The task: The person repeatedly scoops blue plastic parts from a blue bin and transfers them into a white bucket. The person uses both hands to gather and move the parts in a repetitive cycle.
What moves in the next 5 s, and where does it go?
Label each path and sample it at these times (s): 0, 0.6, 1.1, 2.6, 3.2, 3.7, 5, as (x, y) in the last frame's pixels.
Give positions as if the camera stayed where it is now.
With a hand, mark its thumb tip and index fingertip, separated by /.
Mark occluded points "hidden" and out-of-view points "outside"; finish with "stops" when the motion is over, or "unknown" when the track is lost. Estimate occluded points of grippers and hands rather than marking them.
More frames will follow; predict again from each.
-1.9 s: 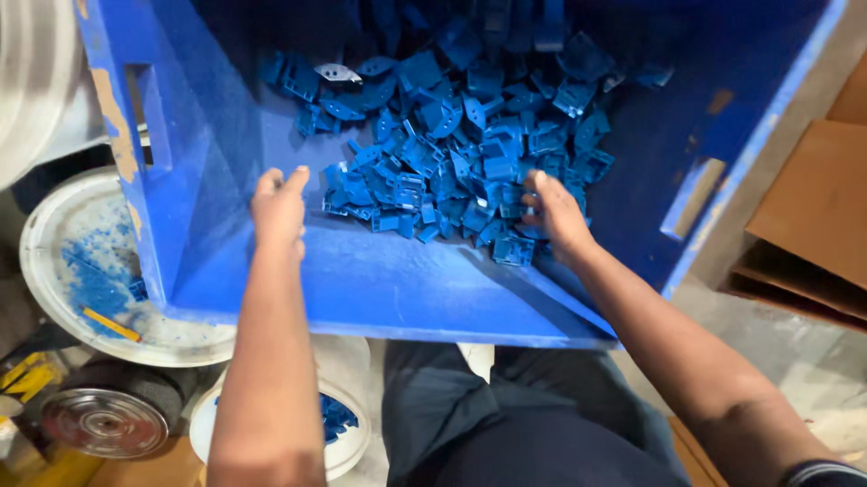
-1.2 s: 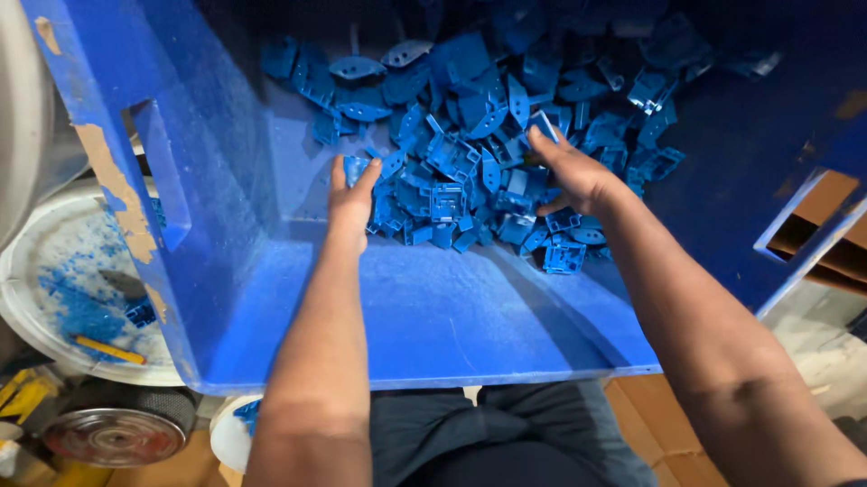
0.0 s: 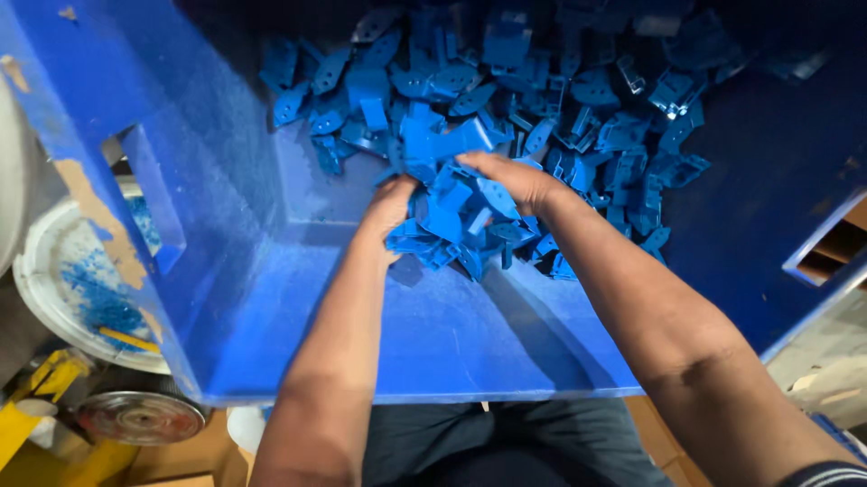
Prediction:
handful of blue plastic parts: (451, 210) (518, 215) (653, 312) hidden hidden hidden hidden
left hand: (426, 154)/(444, 160) (504, 174)/(514, 155) (622, 320)/(628, 284) (382, 424)/(384, 407) (300, 193)/(248, 156) (339, 55)/(245, 24) (373, 131)/(426, 115)
right hand: (446, 161)/(430, 165) (525, 163)/(499, 182) (679, 240)/(644, 236) (459, 407)/(443, 377) (592, 98)/(564, 78) outside (407, 82)/(434, 35)

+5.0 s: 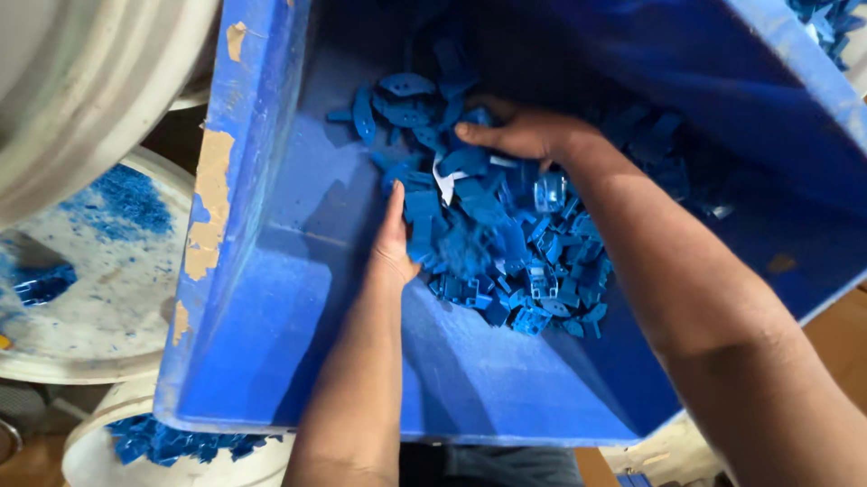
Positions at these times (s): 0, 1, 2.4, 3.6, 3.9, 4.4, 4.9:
handful of blue plastic parts: (458, 203) (547, 279) hidden hidden hidden hidden hidden
left hand: (399, 163)/(440, 161) (487, 262)/(480, 229) (309, 472)/(304, 461) (405, 231)/(358, 220) (429, 213)/(374, 202) (436, 216)/(398, 202) (450, 227)/(401, 202)
right hand: (448, 132)/(467, 97) (581, 239)/(568, 171) (269, 484)/(259, 458) (542, 233)/(536, 210) (507, 213)/(524, 189) (471, 214)/(495, 211) (480, 217)/(487, 206)

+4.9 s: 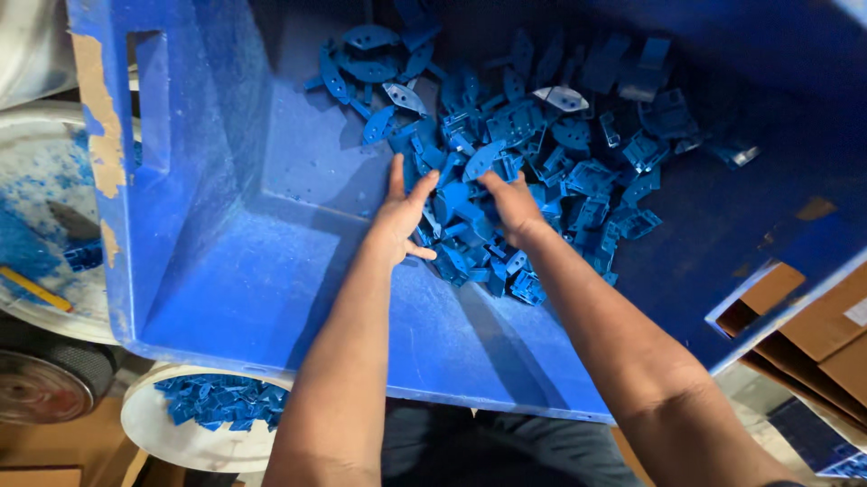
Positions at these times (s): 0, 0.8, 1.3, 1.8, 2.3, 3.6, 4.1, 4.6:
handful of blue plastic parts: (463, 210) (496, 203) (472, 308) outside hidden hidden hidden hidden
single small blue plastic part: hidden hidden hidden hidden (225, 353) hidden hidden (267, 335)
left hand: (438, 170)/(397, 155) (516, 230)/(421, 218) (491, 408)/(361, 343) outside (264, 473)/(259, 467) (305, 371)/(291, 374) (293, 353)/(286, 363) (291, 340)/(286, 348)
right hand: (472, 160)/(487, 155) (524, 174)/(500, 150) (526, 273)/(491, 202) (213, 485)/(209, 439) (302, 462)/(286, 438) unknown

